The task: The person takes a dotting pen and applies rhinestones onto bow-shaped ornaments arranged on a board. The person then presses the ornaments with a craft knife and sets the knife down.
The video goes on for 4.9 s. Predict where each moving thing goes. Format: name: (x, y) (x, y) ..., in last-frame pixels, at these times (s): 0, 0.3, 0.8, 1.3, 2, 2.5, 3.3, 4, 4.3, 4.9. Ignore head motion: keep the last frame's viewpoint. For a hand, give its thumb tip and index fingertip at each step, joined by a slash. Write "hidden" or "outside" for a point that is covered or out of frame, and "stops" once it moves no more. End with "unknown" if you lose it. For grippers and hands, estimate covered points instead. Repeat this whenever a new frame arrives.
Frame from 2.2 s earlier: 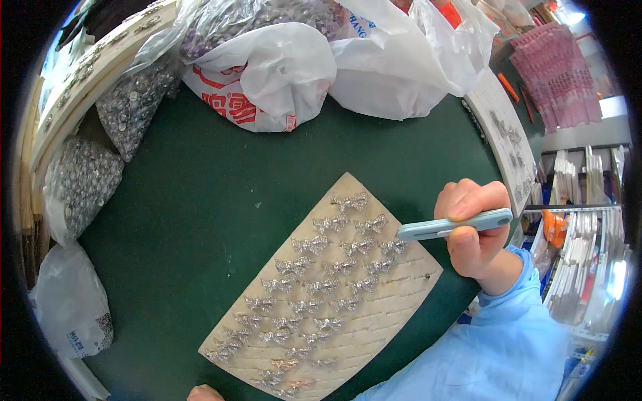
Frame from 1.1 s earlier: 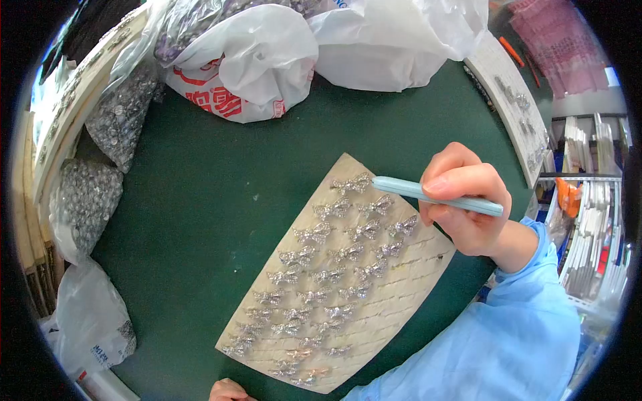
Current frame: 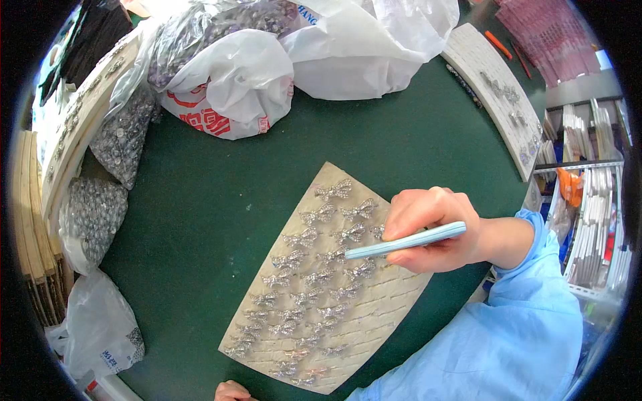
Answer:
light blue craft knife: (405, 242) (404, 248) (447, 213) (448, 261) (416, 287) (411, 294) (408, 295) (407, 300) (408, 302) (426, 294)
right hand: (388, 262)/(392, 236) (384, 271)/(388, 249) (431, 230)/(435, 197) (432, 277)/(441, 248) (392, 302)/(403, 286) (382, 312)/(401, 289) (383, 311)/(401, 287) (382, 309)/(395, 291) (385, 312)/(399, 290) (430, 318)/(412, 301)

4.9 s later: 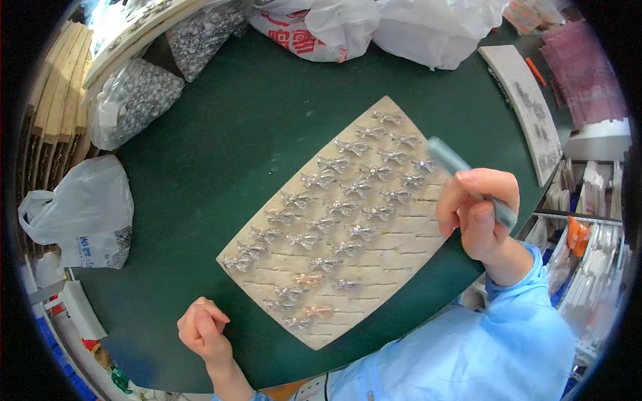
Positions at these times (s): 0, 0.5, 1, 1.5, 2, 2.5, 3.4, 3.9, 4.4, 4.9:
light blue craft knife: (471, 182) (470, 193) (432, 209) (414, 215) (412, 217) (421, 212) (453, 279) (436, 320) (470, 245) (457, 253)
silver bow ornament: (362, 232) (362, 232) (362, 232) (358, 231) (358, 232) (363, 233) (376, 304) (369, 344) (415, 260) (412, 256)
left hand: (196, 305)/(220, 322) (196, 305)/(220, 321) (197, 305)/(221, 321) (200, 305)/(223, 321) (213, 305)/(227, 307) (239, 308)/(242, 296) (258, 334)/(252, 330) (348, 359)/(342, 359) (374, 351)/(374, 351) unknown
right hand: (473, 214)/(459, 189) (406, 230)/(427, 221) (382, 246)/(392, 237) (380, 242)/(378, 240) (377, 239)/(378, 246) (378, 236)/(377, 241) (385, 314)/(391, 319) (391, 346)/(387, 350) (428, 268)/(436, 269) (431, 269)/(428, 267)

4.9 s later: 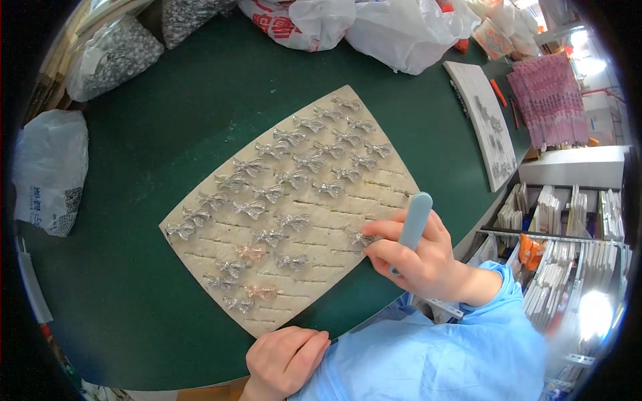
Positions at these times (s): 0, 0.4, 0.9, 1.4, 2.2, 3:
light blue craft knife: (409, 234) (416, 232) (417, 247) (455, 225) (450, 219) (425, 114)
right hand: (381, 251)/(380, 246) (390, 252)/(387, 244) (389, 257)/(390, 256) (408, 245)/(409, 244) (408, 241)/(410, 233) (420, 128)/(414, 98)

